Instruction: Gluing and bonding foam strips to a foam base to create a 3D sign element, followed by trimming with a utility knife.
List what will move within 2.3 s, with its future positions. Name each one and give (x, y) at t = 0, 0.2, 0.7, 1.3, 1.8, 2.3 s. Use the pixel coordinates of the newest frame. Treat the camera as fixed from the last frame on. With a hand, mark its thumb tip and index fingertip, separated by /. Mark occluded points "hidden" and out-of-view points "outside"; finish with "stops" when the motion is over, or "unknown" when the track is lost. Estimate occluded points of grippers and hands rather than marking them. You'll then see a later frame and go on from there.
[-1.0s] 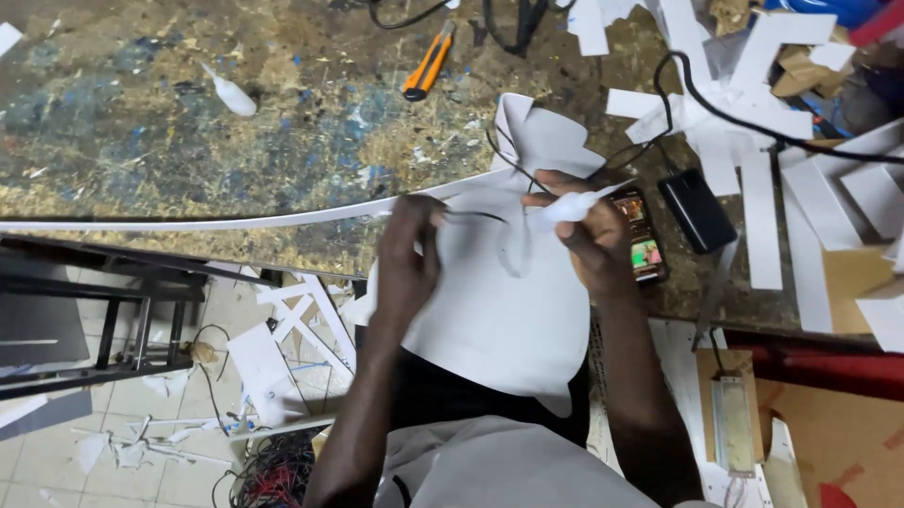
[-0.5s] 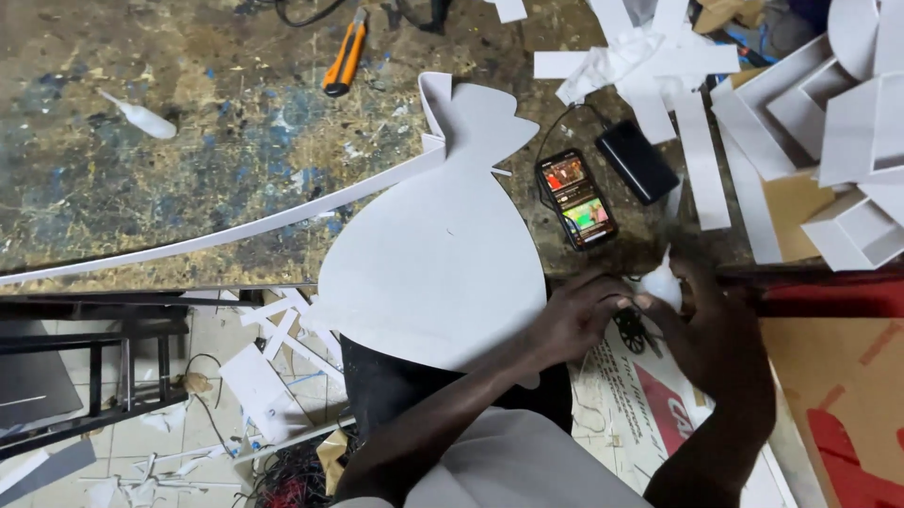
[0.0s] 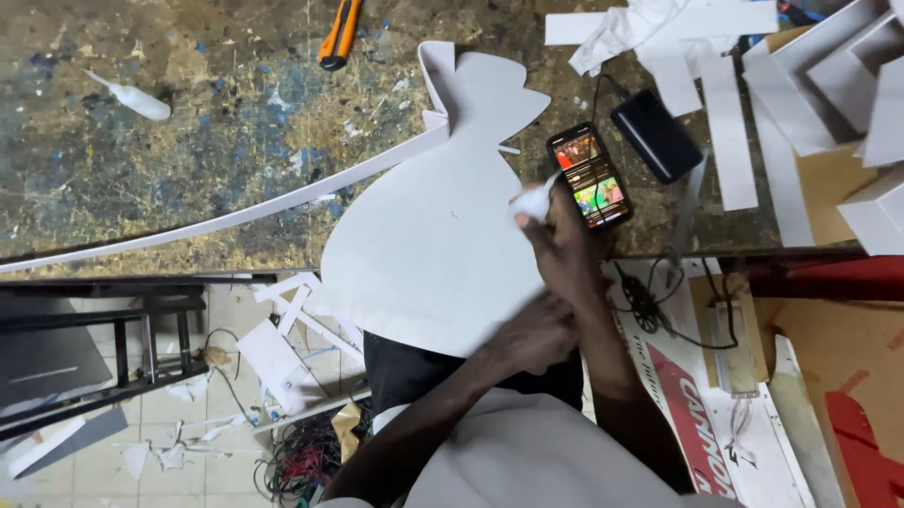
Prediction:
white glue squeeze bottle: (534, 203) (514, 184) (465, 151) (480, 185) (473, 174) (467, 166)
long white foam strip: (233, 219) (233, 219) (260, 242) (271, 300) (277, 301) (272, 296)
left hand: (599, 323)/(596, 326) (533, 308)/(531, 306) (385, 181)/(381, 156) (383, 168)/(394, 155) (411, 181)/(414, 169) (402, 176)/(418, 176)
right hand: (520, 215)/(526, 190) (504, 185)/(516, 163) (449, 153)/(460, 136) (455, 187)/(482, 175) (448, 173)/(473, 168) (446, 166)/(467, 161)

